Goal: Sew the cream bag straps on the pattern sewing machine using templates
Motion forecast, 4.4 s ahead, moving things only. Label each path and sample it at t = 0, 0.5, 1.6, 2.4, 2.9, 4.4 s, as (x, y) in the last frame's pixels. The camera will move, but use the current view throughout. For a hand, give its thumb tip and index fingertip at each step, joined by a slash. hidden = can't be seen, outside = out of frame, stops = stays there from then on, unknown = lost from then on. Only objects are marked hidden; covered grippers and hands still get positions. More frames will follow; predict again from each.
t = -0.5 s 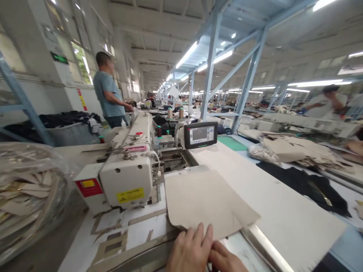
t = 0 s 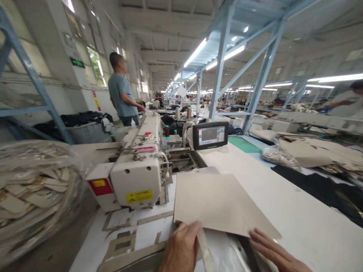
cream fabric bag panel: (218, 202) (189, 200) (162, 192) (165, 191) (161, 193) (152, 202)
left hand: (190, 237)/(202, 228) (158, 242)/(172, 224) (134, 220)/(136, 211) (132, 232)/(137, 216) (138, 233)/(137, 215) (129, 236)/(135, 220)

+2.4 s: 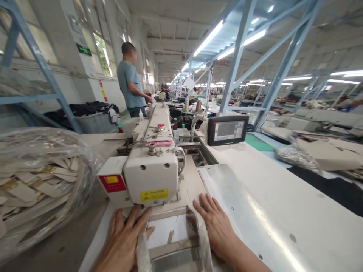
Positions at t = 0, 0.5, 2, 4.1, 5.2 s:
cream fabric bag panel: (184, 190) (181, 193) (167, 204) (175, 203) (175, 203)
left hand: (144, 227)/(149, 210) (151, 229)/(149, 210) (142, 232)/(148, 215) (44, 227)/(73, 206) outside
right hand: (193, 217)/(193, 202) (192, 221)/(191, 197) (191, 227)/(192, 205) unknown

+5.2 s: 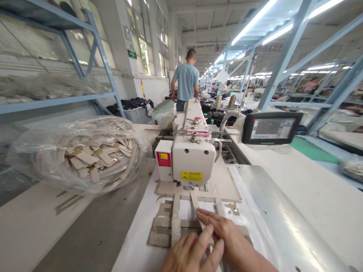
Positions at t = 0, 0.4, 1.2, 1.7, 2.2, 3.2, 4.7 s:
cream strap with gold buckle: (201, 219) (204, 216) (206, 230) (204, 213) (200, 216) (196, 223) (193, 223)
left hand: (210, 258)/(222, 248) (207, 231)/(215, 224) (214, 254)/(218, 246) (208, 227)/(214, 219) (201, 221)/(206, 215) (193, 223)/(201, 222) (178, 219)/(184, 202)
right hand: (208, 234)/(195, 214) (211, 214)/(200, 200) (198, 221)/(185, 214) (202, 211)/(193, 193) (202, 199)/(194, 192) (202, 199)/(194, 193) (199, 206)/(191, 197)

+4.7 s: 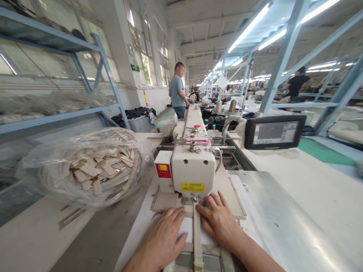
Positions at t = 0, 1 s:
cream fabric bag panel: (216, 190) (213, 198)
left hand: (181, 234)/(188, 214) (165, 251)/(180, 239)
right hand: (203, 219)/(195, 208) (239, 256)/(213, 234)

